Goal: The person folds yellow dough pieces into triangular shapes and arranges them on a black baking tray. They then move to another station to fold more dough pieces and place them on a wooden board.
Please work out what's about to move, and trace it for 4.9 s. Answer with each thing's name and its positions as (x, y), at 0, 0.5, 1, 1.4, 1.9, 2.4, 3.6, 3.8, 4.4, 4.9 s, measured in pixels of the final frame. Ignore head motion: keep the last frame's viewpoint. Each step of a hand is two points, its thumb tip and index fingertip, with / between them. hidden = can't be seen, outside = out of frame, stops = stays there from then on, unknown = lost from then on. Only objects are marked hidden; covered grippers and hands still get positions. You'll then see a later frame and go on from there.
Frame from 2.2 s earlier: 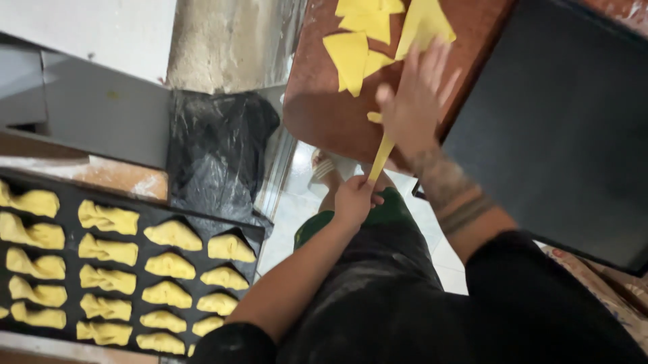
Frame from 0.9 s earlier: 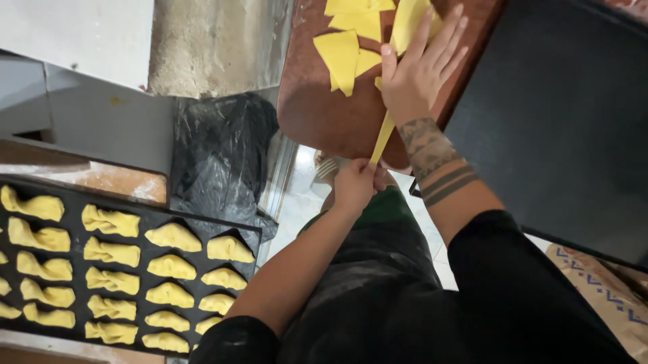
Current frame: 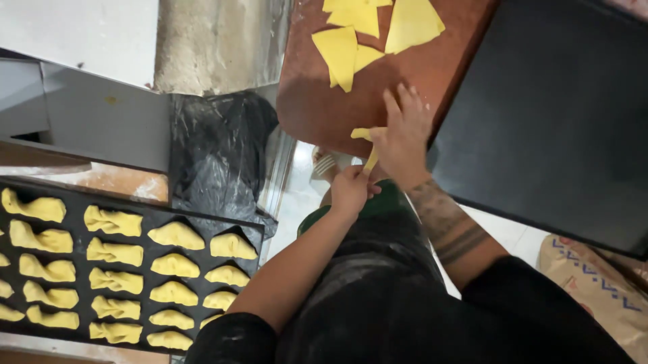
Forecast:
yellow dough piece: (369, 139) (390, 86) (373, 108) (389, 114) (390, 94) (374, 97) (370, 142) (369, 143) (442, 54) (478, 7)
left hand: (366, 168)/(368, 169) (371, 135)/(379, 139) (366, 144)/(370, 151) (365, 150)/(367, 149) (379, 129)/(378, 130) (377, 126)/(378, 131) (361, 149)/(365, 135) (359, 152)/(362, 139) (373, 127)/(365, 106) (336, 72)/(319, 59)
right hand: (365, 129)/(387, 94) (389, 89)/(406, 60) (356, 94)/(390, 49) (358, 107)/(383, 71) (396, 109)/(401, 88) (375, 64)/(401, 27) (379, 161)/(377, 134) (376, 164)/(380, 142) (453, 75)/(464, 57) (496, 78)/(497, 67)

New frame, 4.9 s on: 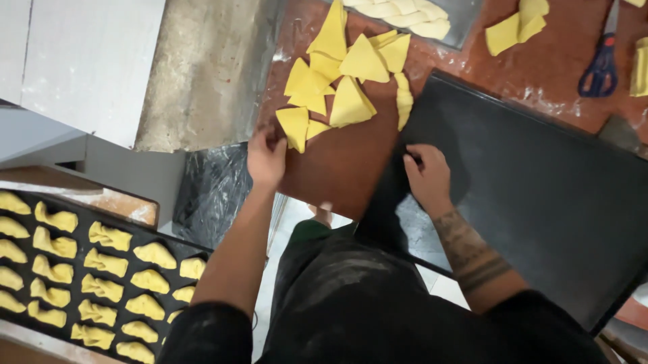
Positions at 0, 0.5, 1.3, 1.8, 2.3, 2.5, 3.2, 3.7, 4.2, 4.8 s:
yellow dough piece: (294, 125) (284, 125) (318, 186) (335, 180) (332, 169) (332, 169) (343, 163) stops
left hand: (285, 141)/(274, 131) (286, 135)/(276, 129) (314, 194)/(311, 198) (308, 207)/(311, 214) (313, 206)/(310, 203) (314, 168)/(311, 159) (331, 143)/(327, 143) (322, 157)/(330, 146) (322, 165)/(329, 147) (338, 194)/(328, 182)
right hand: (407, 155)/(409, 147) (367, 179)/(368, 172) (313, 165)/(324, 171) (346, 138)/(355, 142) (329, 147)/(336, 141) (337, 154)/(332, 136) (359, 145)/(361, 141) (359, 166)/(360, 149) (365, 162)/(363, 151) (340, 153)/(345, 137)

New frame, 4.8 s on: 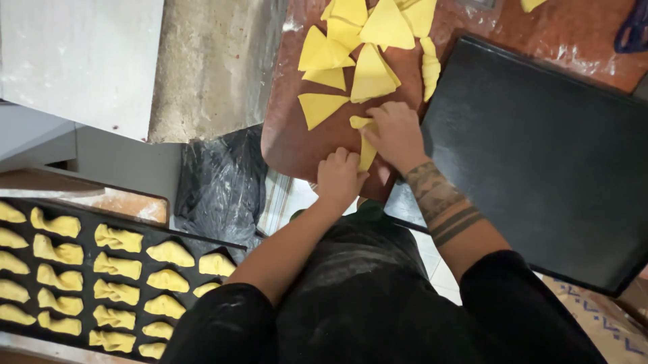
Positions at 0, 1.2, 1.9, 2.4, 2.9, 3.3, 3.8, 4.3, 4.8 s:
yellow dough piece: (367, 141) (348, 161) (339, 179) (349, 168) (359, 144) (340, 181) (338, 183) (339, 180) (365, 136)
left hand: (364, 175)/(353, 163) (336, 191)/(342, 202) (332, 198)/(339, 209) (337, 204)/(341, 207) (341, 187)/(349, 197) (328, 202)/(336, 210) (331, 206)/(338, 215) (329, 209)/(334, 212) (340, 183)/(348, 192)
right hand: (366, 131)/(371, 112) (347, 120)/(368, 105) (337, 114)/(374, 94) (342, 148)/(363, 141) (373, 102)/(384, 89) (335, 115)/(373, 91) (324, 133)/(359, 104) (352, 141)/(371, 118) (367, 137)/(379, 127)

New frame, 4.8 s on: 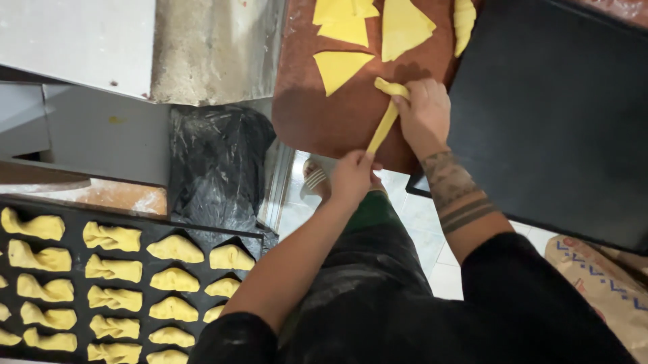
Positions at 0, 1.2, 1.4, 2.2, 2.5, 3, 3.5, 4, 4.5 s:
yellow dough piece: (392, 99) (368, 131) (373, 132) (364, 110) (357, 121) (362, 133) (381, 102) (369, 116) (357, 143)
left hand: (368, 153)/(376, 164) (356, 165)/(364, 175) (359, 165)/(367, 175) (365, 143)/(370, 165) (359, 157)/(363, 174) (361, 155)/(368, 172) (382, 132)/(383, 146) (367, 139)/(373, 158) (328, 182)/(332, 182)
right hand: (391, 102)/(405, 90) (356, 125)/(383, 85) (374, 139)/(382, 115) (355, 87)/(385, 48) (344, 112)/(372, 78) (378, 100)/(381, 82) (378, 109)/(390, 90) (348, 87)/(376, 47) (378, 133)/(393, 103)

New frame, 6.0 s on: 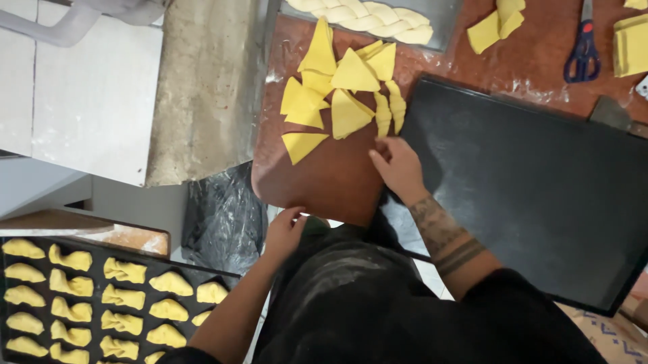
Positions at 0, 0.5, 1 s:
left hand: (304, 216)/(304, 208) (280, 206)/(283, 199) (274, 198)/(281, 192)
right hand: (372, 151)/(378, 139) (336, 126)/(336, 93) (334, 125)/(346, 120)

